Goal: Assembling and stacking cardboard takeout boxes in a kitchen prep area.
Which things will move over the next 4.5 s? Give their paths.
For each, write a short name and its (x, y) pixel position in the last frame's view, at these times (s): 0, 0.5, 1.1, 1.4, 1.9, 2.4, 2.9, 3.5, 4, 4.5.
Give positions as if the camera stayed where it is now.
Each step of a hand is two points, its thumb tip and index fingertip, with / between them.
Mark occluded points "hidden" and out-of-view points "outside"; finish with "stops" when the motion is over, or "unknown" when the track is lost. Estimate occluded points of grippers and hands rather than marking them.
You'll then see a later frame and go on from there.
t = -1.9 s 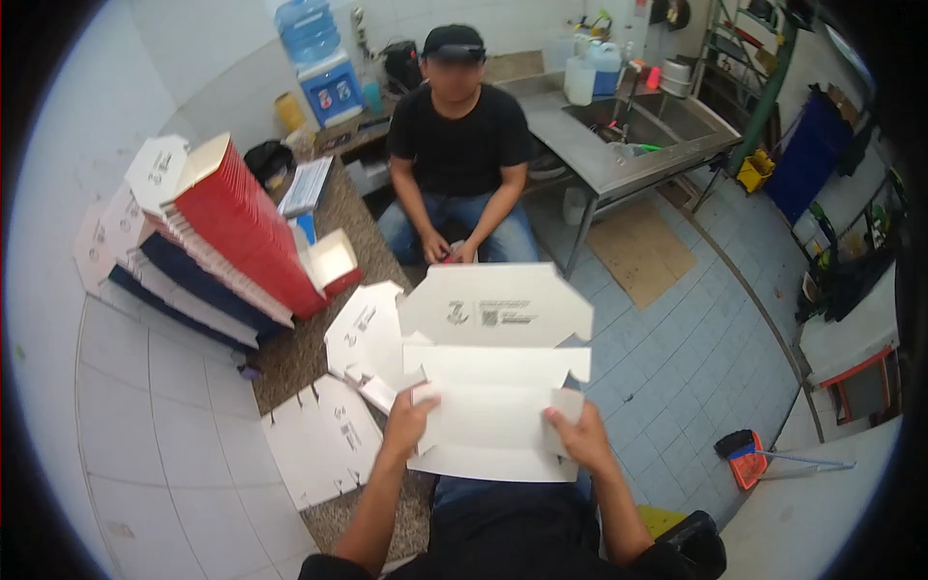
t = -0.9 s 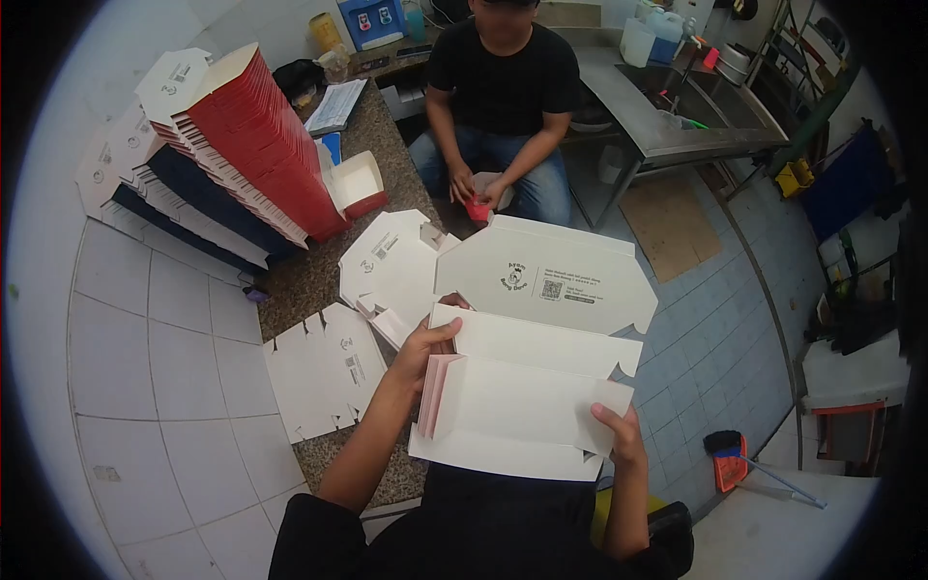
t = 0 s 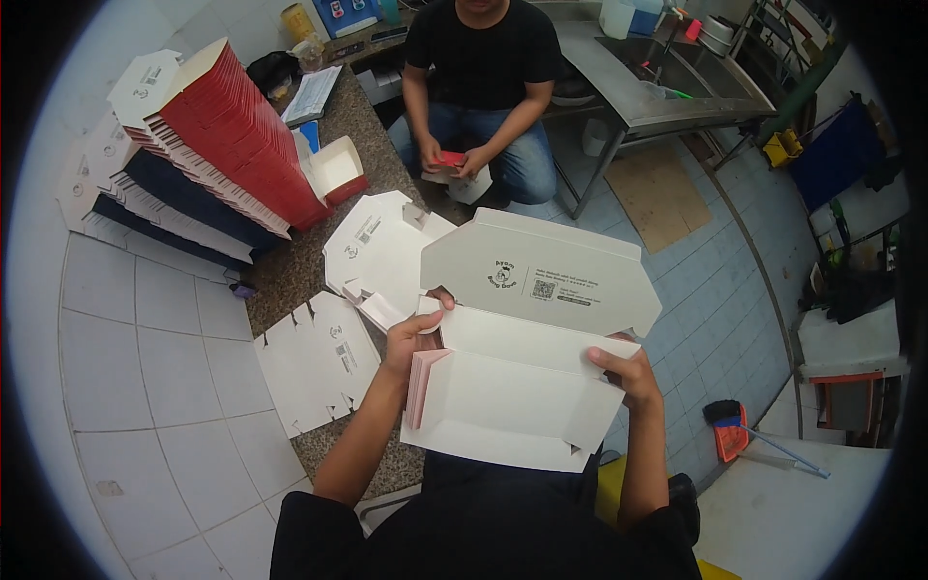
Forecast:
bunch of white-and-red cardboard box blanks: (529, 344) (535, 344) (538, 345) (536, 341) (531, 312) (520, 312) (494, 341) (527, 321) (531, 338) (569, 345)
left hand: (440, 312)/(448, 305) (429, 295)/(468, 300) (433, 300)/(459, 310) (427, 291)/(462, 286) (489, 270)/(487, 266) (466, 294)/(474, 282) (476, 336)/(458, 302) (459, 345)/(474, 326) (503, 361)/(504, 347) (565, 423)/(539, 290)
right hand: (591, 353)/(583, 336) (616, 338)/(599, 326) (619, 335)/(603, 323) (603, 348)/(597, 341) (577, 340)/(583, 345) (567, 341)/(565, 343) (521, 366)/(521, 357) (597, 318)/(593, 319) (584, 310)/(582, 306) (553, 324)/(554, 310)

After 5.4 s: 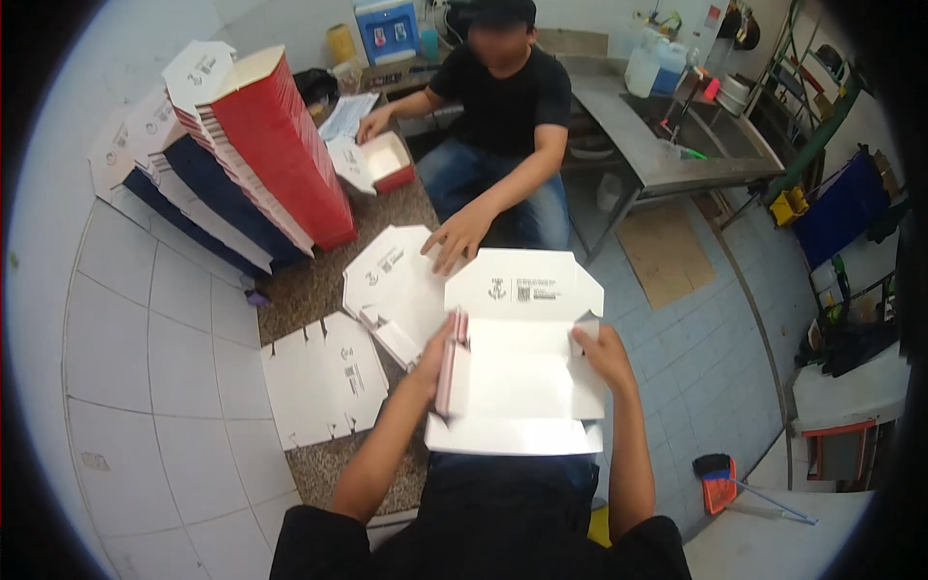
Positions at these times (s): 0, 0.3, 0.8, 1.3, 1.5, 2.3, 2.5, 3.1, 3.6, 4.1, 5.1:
bunch of white-and-red cardboard box blanks: (521, 352) (516, 364) (518, 367) (519, 370) (519, 368) (527, 340) (528, 357) (531, 374) (531, 364) (527, 360) (524, 359)
left hand: (453, 314)/(482, 327) (445, 361)/(454, 367) (456, 413)/(461, 411) (451, 405)/(462, 403) (452, 403)/(460, 398) (493, 364)/(483, 370) (430, 350)/(460, 360) (445, 396)/(475, 394) (473, 411)/(483, 416) (470, 391)/(482, 399) (490, 398)/(492, 391)
right hand: (578, 332)/(577, 336) (564, 349)/(565, 354) (581, 383)/(573, 383) (561, 427)/(553, 427) (557, 427)/(552, 426) (500, 441)/(492, 448) (531, 438)/(522, 447) (551, 442)/(550, 445) (553, 436)/(555, 435) (552, 433)/(553, 433) (571, 418)/(568, 409)

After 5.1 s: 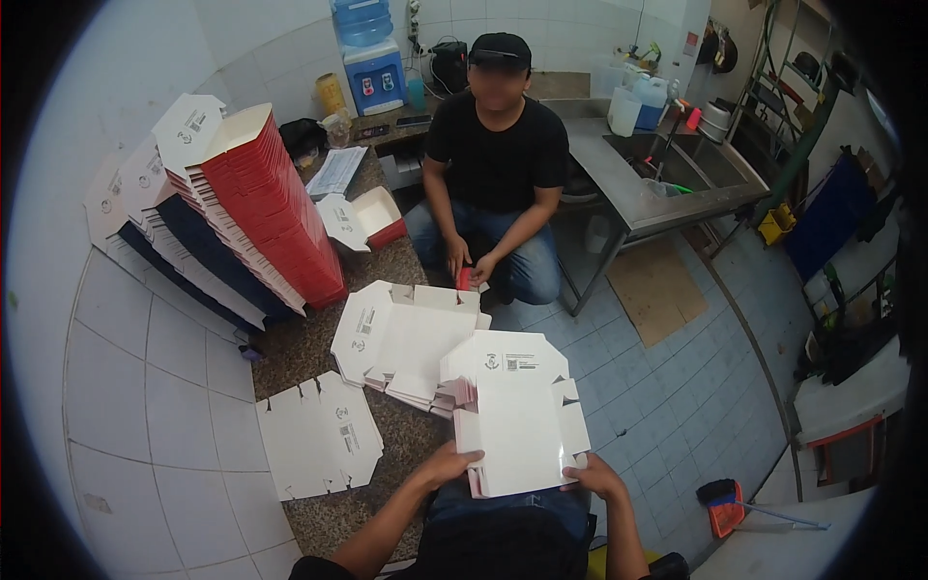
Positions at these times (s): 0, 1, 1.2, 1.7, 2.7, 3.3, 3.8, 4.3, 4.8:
bunch of white-and-red cardboard box blanks: (515, 413) (460, 406) (460, 405) (468, 416) (481, 418) (479, 418) (480, 418) (483, 416) (482, 388)
left hand: (482, 453)/(484, 445) (463, 473)/(461, 464) (459, 470)/(460, 461) (456, 472)/(458, 472) (453, 469)/(455, 466) (447, 468)/(444, 458) (442, 464)/(443, 457) (447, 462)/(447, 451) (452, 423)/(456, 419)
right hand: (564, 467)/(561, 458) (522, 442)/(534, 426) (494, 438)/(526, 432) (547, 443)/(548, 432) (562, 432)/(549, 445) (551, 445)/(536, 454) (537, 458)/(530, 466) (557, 415)/(549, 421) (546, 399)/(545, 389)

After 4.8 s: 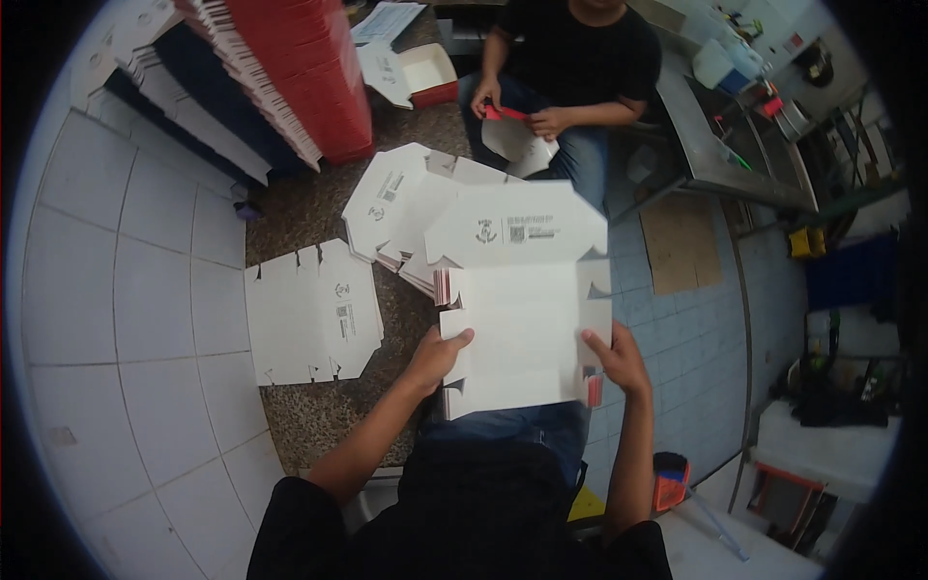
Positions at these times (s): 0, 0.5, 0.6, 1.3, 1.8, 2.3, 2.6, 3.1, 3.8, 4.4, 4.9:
bunch of white-and-red cardboard box blanks: (522, 300) (440, 218) (441, 207) stops
bunch of white-and-red cardboard box blanks: (312, 313) (312, 313) (312, 313) (312, 313) (308, 318) (311, 316) (309, 316) (295, 327) (331, 334) (458, 336) (538, 379)
left hand: (473, 330)/(475, 324) (439, 262)/(444, 268) (431, 289)/(438, 291) (284, 349)/(264, 342) (284, 354)/(265, 346) (285, 356)/(267, 347) (285, 356)/(267, 347) (269, 353)/(255, 349) (294, 342)/(279, 332) (373, 353)/(382, 326) (470, 367)/(469, 342)
right hand: (585, 330)/(583, 317) (523, 240)/(528, 222) (491, 284)/(491, 276) (358, 317)/(387, 297) (357, 314)/(382, 292) (353, 312)/(381, 290) (352, 310)/(378, 286) (344, 326)/(344, 322) (420, 337)/(406, 325) (556, 382)/(558, 344) (608, 430)/(606, 408)

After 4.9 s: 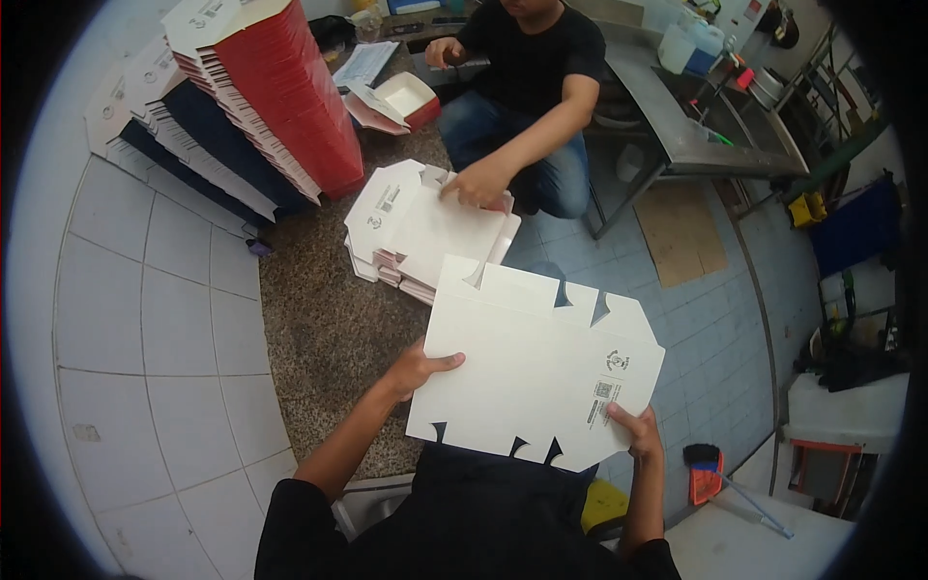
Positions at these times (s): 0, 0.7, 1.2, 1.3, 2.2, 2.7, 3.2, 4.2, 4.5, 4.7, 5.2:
bunch of white-and-red cardboard box blanks: (529, 362) (540, 354) (494, 354) (495, 336) (492, 334) (529, 344) (489, 341) (478, 346) (492, 352) (469, 359) (539, 338)
left hand: (464, 358)/(465, 339) (468, 335)/(467, 321) (441, 303)/(464, 308) (399, 281)/(434, 281) (397, 276)/(424, 271) (483, 304)/(524, 296) (470, 288)/(494, 294) (486, 297)/(513, 301) (483, 328)/(501, 319) (479, 345)/(501, 330) (441, 254)/(486, 245)
right hand: (610, 408)/(607, 390) (592, 436)/(593, 404) (510, 429)/(500, 399) (548, 416)/(539, 389) (564, 402)/(554, 389) (543, 410)/(538, 400) (531, 409)/(526, 377) (524, 405)/(545, 337) (533, 382)/(542, 331) (518, 379)/(520, 337) (635, 350)/(626, 337)

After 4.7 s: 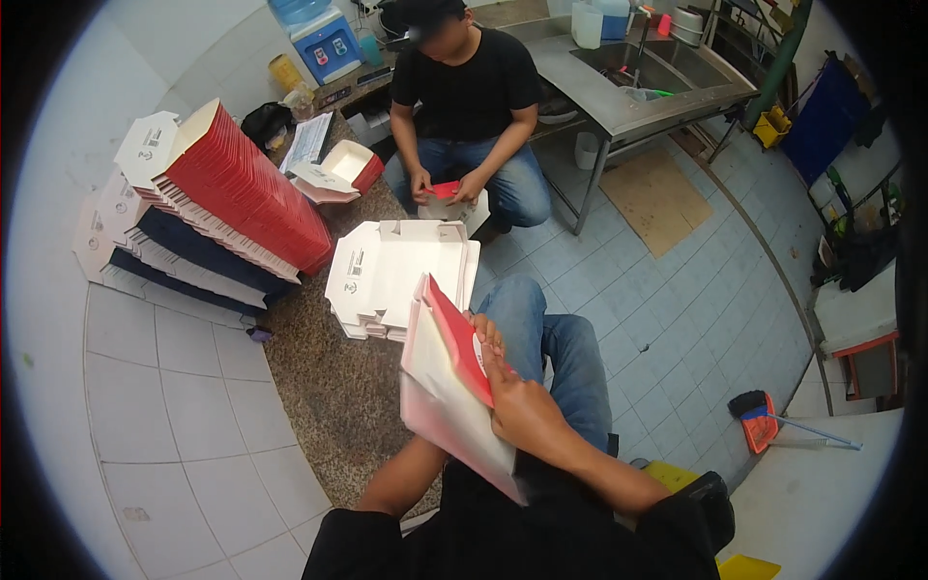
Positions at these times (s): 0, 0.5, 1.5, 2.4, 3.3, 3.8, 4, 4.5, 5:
bunch of white-and-red cardboard box blanks: (452, 384) (500, 347) (487, 349) (438, 326) (405, 344) (559, 325) (624, 339) (558, 342) (479, 342)
left hand: (458, 369)/(479, 350) (390, 300)/(433, 280) (408, 391)/(412, 346) (466, 326)/(473, 315) (420, 329)/(438, 321) (570, 412)/(549, 369) (608, 433)/(579, 340) (556, 403)/(540, 362) (460, 355)/(442, 335)
right hand: (500, 390)/(489, 351) (597, 330)/(588, 320) (541, 383)/(540, 373) (481, 404)/(485, 391) (477, 417)/(482, 410) (571, 309)/(571, 299) (581, 337)/(581, 322) (605, 330)/(603, 322) (540, 364)/(542, 345)

